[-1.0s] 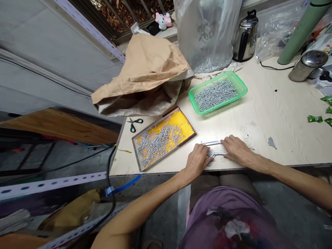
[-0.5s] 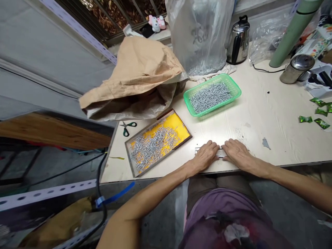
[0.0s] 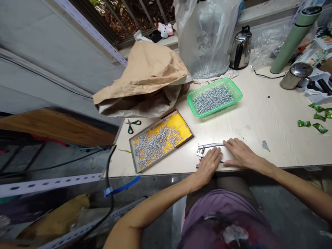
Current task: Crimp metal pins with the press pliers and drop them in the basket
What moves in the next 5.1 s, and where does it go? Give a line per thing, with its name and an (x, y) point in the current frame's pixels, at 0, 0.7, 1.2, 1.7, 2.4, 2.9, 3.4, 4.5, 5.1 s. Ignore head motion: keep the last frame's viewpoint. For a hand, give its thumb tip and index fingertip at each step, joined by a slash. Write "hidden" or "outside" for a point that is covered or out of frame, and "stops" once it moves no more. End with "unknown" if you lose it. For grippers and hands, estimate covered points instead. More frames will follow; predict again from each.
left hand: (217, 161)/(224, 154) (219, 170)/(225, 167) (185, 129)/(186, 132) (184, 125)/(185, 127) (200, 160)/(197, 162) (200, 163)/(197, 166) (199, 164)/(197, 165) (217, 161)/(220, 147) (219, 157)/(217, 157)
right hand: (223, 160)/(222, 145) (197, 161)/(200, 162) (202, 101)/(200, 100) (214, 154)/(213, 156) (217, 163)/(216, 164) (220, 164)/(216, 166) (217, 164)/(211, 141) (222, 161)/(220, 150) (221, 155)/(221, 157)

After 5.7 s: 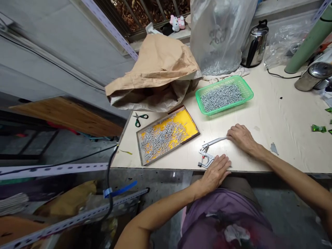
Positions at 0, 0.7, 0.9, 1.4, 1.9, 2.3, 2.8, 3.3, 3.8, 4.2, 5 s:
silver press pliers: (211, 152) (210, 153) (210, 153) (210, 153) (211, 153) (211, 154) (211, 153) (211, 154) (212, 155) (219, 155) (210, 153)
small metal pin: hidden hidden hidden (197, 135) (201, 159) hidden hidden hidden hidden hidden hidden
left hand: (228, 172)/(232, 162) (200, 148)/(204, 145) (188, 127)/(189, 128) (192, 136)/(193, 137) (201, 160)/(199, 163) (203, 161)/(200, 163) (202, 162)/(199, 166) (201, 163)/(199, 165) (203, 159)/(202, 157) (221, 163)/(227, 149) (221, 166)/(227, 158)
right hand: (228, 136)/(229, 138) (194, 143)/(194, 145) (205, 102)/(205, 103) (222, 153)/(219, 148) (227, 162)/(221, 164) (231, 166)/(221, 166) (229, 165)/(221, 165) (223, 164)/(219, 140) (224, 161)/(220, 149) (226, 164)/(226, 148) (225, 159)/(226, 146)

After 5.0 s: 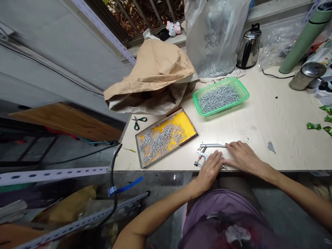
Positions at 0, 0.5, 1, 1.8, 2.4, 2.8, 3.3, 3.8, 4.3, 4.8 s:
small metal pin: hidden hidden hidden hidden hidden (191, 139) (198, 157) hidden hidden hidden
left hand: (219, 166)/(225, 158) (222, 167)/(228, 162) (208, 155)/(212, 151) (182, 130)/(183, 131) (180, 129)/(182, 131) (188, 143)/(188, 141) (199, 157)/(197, 160) (198, 161)/(195, 163) (198, 163)/(195, 166) (198, 164)/(196, 167)
right hand: (223, 158)/(224, 146) (215, 141)/(213, 140) (190, 141)/(191, 142) (218, 130)/(215, 130) (219, 141)/(218, 145) (218, 148)/(216, 151) (219, 161)/(217, 162) (220, 162)/(217, 165) (223, 163)/(218, 167) (221, 144)/(214, 143)

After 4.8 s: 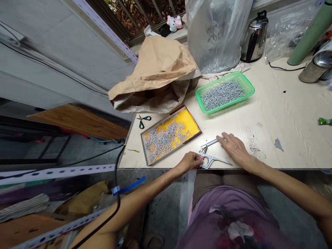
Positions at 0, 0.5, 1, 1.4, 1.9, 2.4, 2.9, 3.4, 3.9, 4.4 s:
silver press pliers: (211, 153) (211, 153) (211, 154) (218, 154) (220, 152) (218, 149) (210, 148) stops
left hand: (203, 162)/(200, 165) (204, 163)/(201, 165) (203, 162)/(200, 165) (222, 163)/(222, 149) (222, 159)/(224, 146) (222, 150)/(220, 148) (231, 166)/(233, 155) (231, 166)/(230, 157) (186, 129)/(187, 132) (184, 133)/(186, 135)
right hand: (226, 142)/(219, 141) (219, 149)/(220, 140) (224, 159)/(218, 142) (224, 159)/(219, 144) (226, 160)/(226, 148) (226, 147)/(225, 148) (227, 133)/(227, 134) (197, 152)/(200, 154) (213, 99)/(209, 95) (223, 151)/(221, 155)

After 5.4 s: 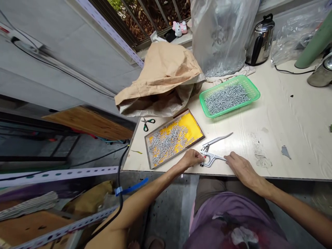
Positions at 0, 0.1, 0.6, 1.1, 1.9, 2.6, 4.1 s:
silver press pliers: (213, 151) (213, 152) (213, 154) (213, 155) (219, 158) (211, 155) (212, 156)
left hand: (205, 159)/(203, 162) (206, 161)/(202, 163) (207, 165)/(202, 166) (204, 162)/(200, 163) (223, 162)/(220, 161) (232, 178)/(233, 166) (194, 144)/(194, 145)
right hand: (231, 161)/(226, 164) (231, 161)/(227, 165) (223, 165)/(221, 143) (224, 161)/(221, 146) (229, 161)/(227, 163) (228, 142)/(229, 144) (223, 165)/(220, 166)

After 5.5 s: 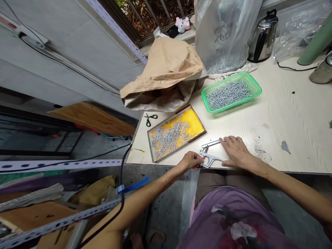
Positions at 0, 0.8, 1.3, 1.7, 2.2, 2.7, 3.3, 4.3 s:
silver press pliers: (212, 153) (220, 154) (220, 151) (212, 152) stops
small metal pin: hidden hidden hidden hidden hidden hidden (197, 136) (200, 157)
left hand: (206, 161)/(202, 162) (222, 161)/(227, 146) (225, 154)/(219, 153) (226, 166)/(229, 156) (232, 173)/(231, 162) (190, 132)/(192, 131) (193, 136)/(194, 137) (201, 160)/(198, 163)
right hand: (222, 162)/(219, 139) (225, 163)/(225, 145) (227, 153)/(225, 156) (228, 148)/(227, 144) (206, 153)/(206, 154) (195, 151)/(195, 152) (216, 151)/(215, 150) (220, 164)/(220, 162)

